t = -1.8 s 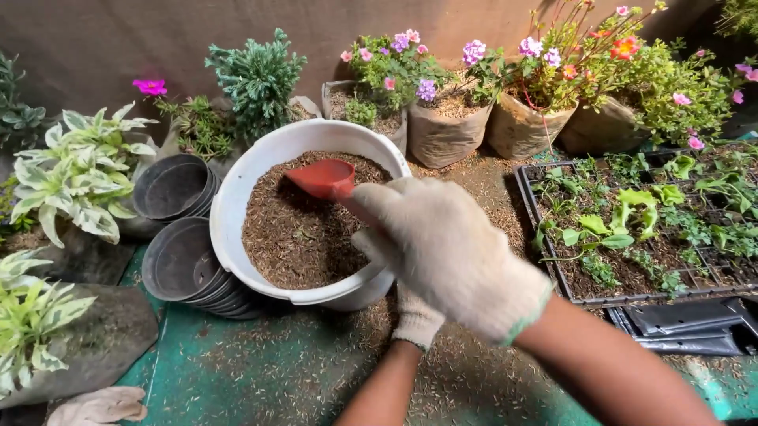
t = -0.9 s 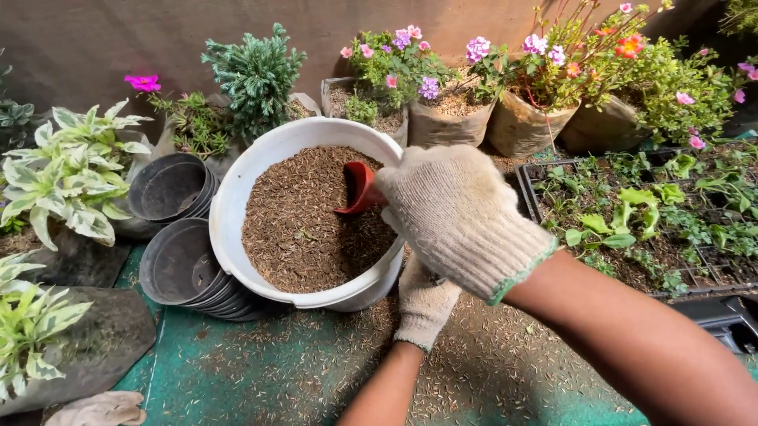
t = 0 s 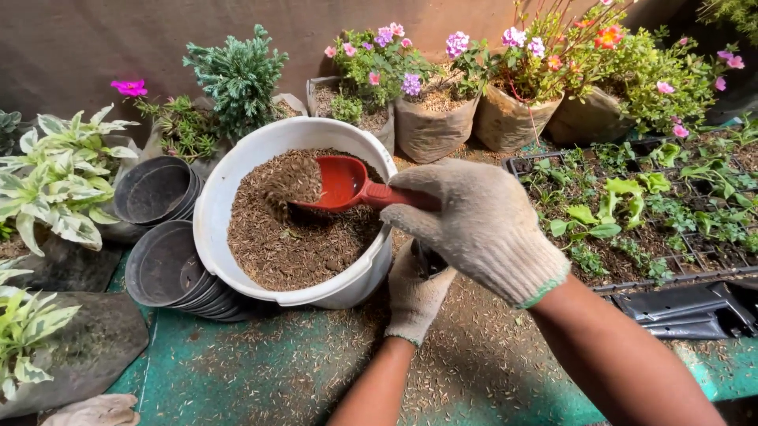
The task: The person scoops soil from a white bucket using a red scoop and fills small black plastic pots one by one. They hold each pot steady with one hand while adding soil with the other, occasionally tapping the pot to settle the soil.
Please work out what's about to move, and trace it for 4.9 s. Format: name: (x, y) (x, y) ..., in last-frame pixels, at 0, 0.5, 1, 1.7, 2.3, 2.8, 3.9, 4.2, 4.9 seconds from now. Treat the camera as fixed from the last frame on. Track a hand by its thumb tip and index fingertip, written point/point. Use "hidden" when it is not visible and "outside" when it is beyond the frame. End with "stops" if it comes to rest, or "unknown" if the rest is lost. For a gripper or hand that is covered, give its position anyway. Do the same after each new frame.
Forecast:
red plastic scoop: (361, 191) (486, 183) (539, 253) (460, 248) (463, 274) (450, 267) (461, 270) (458, 275) (495, 282)
small black plastic bag pot: (429, 258) (438, 245) (433, 248) (432, 250) (436, 277) (433, 268) (431, 284) stops
left hand: (461, 260)/(444, 248) (459, 258)/(443, 232) (416, 242)/(426, 227) (463, 260)/(433, 236) (447, 268)/(436, 239) (465, 297)/(425, 242) (457, 306)/(427, 251) (463, 304)/(439, 266) (456, 302)/(432, 260)
right hand: (384, 215)/(393, 184) (513, 228)/(527, 184) (571, 286)/(574, 255) (484, 262)/(485, 211) (477, 285)/(466, 263) (461, 282)/(457, 261) (471, 286)/(472, 272) (464, 291)/(465, 272) (517, 307)/(518, 279)

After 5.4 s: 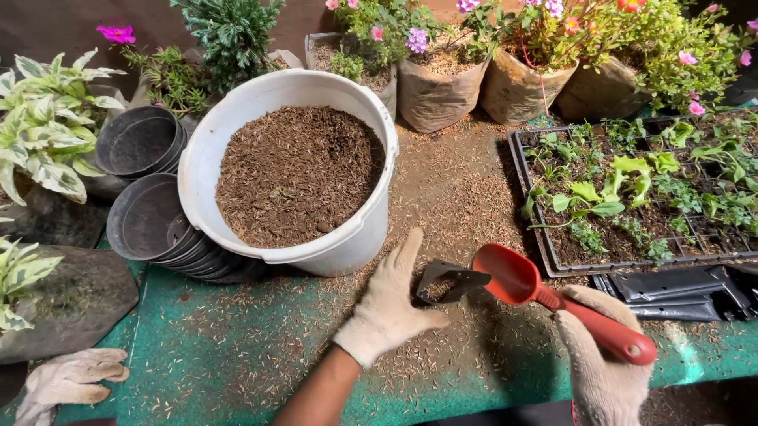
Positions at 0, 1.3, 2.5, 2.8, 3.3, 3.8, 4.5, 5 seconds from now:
red plastic scoop: (539, 291) (518, 299) (478, 278) (484, 299) (484, 288) (464, 289) (502, 293) (572, 275)
small black plastic bag pot: (448, 283) (434, 270) (439, 271) (438, 278) (435, 281) (426, 281) (425, 273) (429, 278)
left hand: (450, 322)/(416, 229) (452, 309)/(426, 236) (455, 312)/(431, 229) (437, 324)/(443, 234) (446, 319)/(434, 268) (444, 311)/(434, 261) (432, 314)/(416, 269) (430, 312)/(424, 275)
right hand: (559, 319)/(574, 295) (566, 325)/(572, 301) (491, 292)/(495, 275) (493, 315)/(490, 298) (497, 307)/(499, 292) (474, 299)/(472, 287) (527, 320)/(525, 304) (662, 319)/(653, 298)

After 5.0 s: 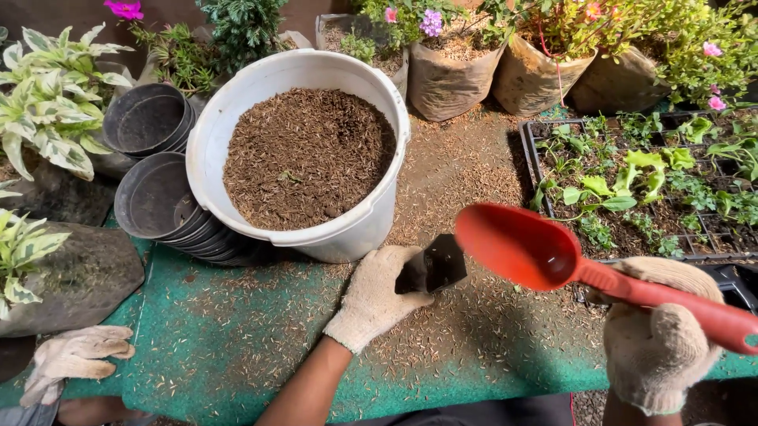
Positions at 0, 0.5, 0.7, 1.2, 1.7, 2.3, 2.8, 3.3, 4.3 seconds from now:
red plastic scoop: (577, 267) (474, 147) (417, 125) (391, 111) (365, 122) (427, 112) (566, 197) (552, 255) (463, 270)
small black plastic bag pot: (432, 266) (433, 265) (437, 263) (433, 258) (433, 263) (431, 259) (431, 259) (426, 263) (415, 265)
left hand: (432, 300)/(428, 264) (436, 299)/(423, 276) (435, 295)/(423, 280) (434, 297)/(413, 233) (436, 285)/(418, 280) (435, 291)/(420, 261) (430, 292)/(420, 264) (429, 291)/(422, 263) (430, 294)/(416, 238)
right hand: (667, 314)/(658, 293) (579, 176)/(554, 142) (433, 136)/(429, 109) (436, 67)/(440, 79) (408, 92)/(409, 99) (517, 107)/(507, 105) (681, 203)/(642, 197) (659, 265)/(632, 259) (510, 266)/(512, 255)

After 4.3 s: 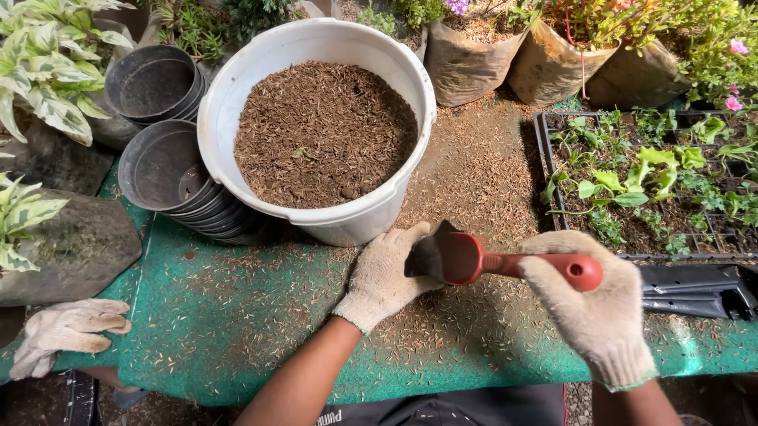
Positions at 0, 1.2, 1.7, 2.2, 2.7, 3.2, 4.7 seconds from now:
red plastic scoop: (482, 262) (485, 262) (481, 261) (526, 266) (509, 272) (508, 287) (481, 248)
small black plastic bag pot: (426, 254) (428, 254) (426, 254) (431, 257) (435, 255) (439, 255) (440, 244)
right hand: (531, 260)/(533, 249) (494, 271)/(502, 263) (497, 272)/(501, 264) (590, 294)/(589, 281) (551, 297)/(559, 284) (512, 330)/(529, 291) (467, 258)/(473, 227)

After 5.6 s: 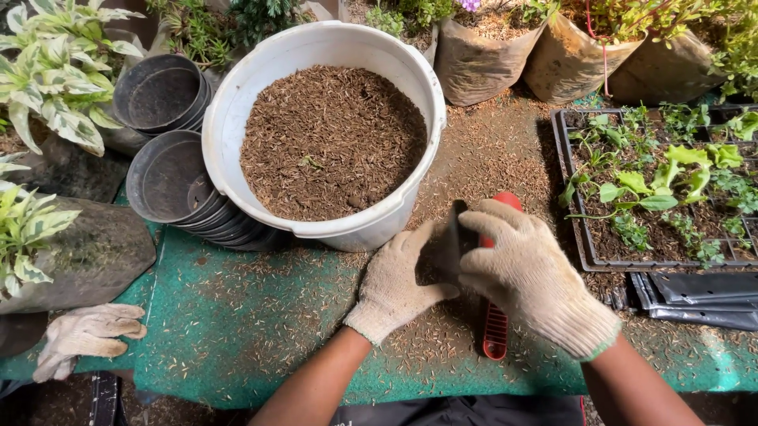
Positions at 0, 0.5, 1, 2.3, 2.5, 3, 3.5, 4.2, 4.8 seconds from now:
red plastic scoop: (494, 270) (494, 270) (494, 270) (494, 270) (494, 270) (494, 270) (494, 270) (494, 270) (520, 274)
small black plastic bag pot: (444, 248) (445, 264) (448, 271) (443, 263) (440, 262) (447, 261) (430, 269) (445, 261) (447, 258)
left hand: (457, 294)/(433, 224) (456, 289)/(441, 227) (455, 310)/(441, 224) (454, 289)/(438, 234) (459, 283)/(450, 244) (455, 284)/(442, 229) (462, 284)/(448, 258) (450, 282)/(431, 229) (453, 282)/(437, 232)
right hand: (461, 278)/(462, 274) (462, 299)/(464, 284) (460, 256)/(455, 248) (468, 258)/(459, 214) (453, 257)/(446, 232) (465, 300)/(467, 276) (437, 259)/(422, 228) (503, 237)/(502, 200) (515, 330)/(525, 276)

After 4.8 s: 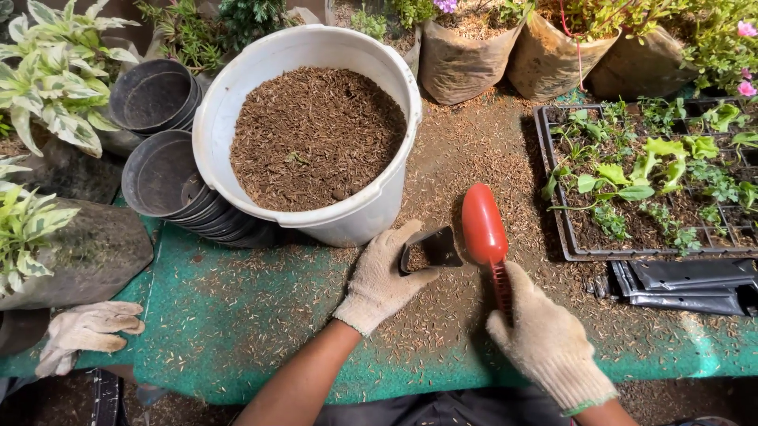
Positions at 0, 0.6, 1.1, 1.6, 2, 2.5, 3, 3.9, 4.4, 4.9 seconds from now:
red plastic scoop: (495, 260) (542, 242) (482, 100) outside (310, 4) (318, 38) (351, 42) (583, 212) (509, 247) (518, 270)
small black plastic bag pot: (431, 251) (428, 256) (428, 258) (430, 256) (430, 257) (426, 256) (426, 255) (426, 252) (414, 253) (421, 252)
left hand: (438, 274)/(421, 226) (432, 284)/(418, 229) (432, 277)/(417, 247) (432, 282)/(419, 226) (431, 284)/(419, 225) (429, 277)/(416, 225) (427, 276)/(415, 227) (438, 281)/(409, 233) (442, 280)/(408, 225) (438, 286)/(409, 219)
right hand: (496, 317)/(506, 265) (570, 280)/(594, 255) (627, 171)/(605, 170) (376, 55)/(374, 30) (398, 90)/(394, 74) (420, 76)/(412, 92) (493, 83)/(474, 87) (691, 233)/(651, 237) (602, 264)/(590, 258) (604, 319)/(614, 294)

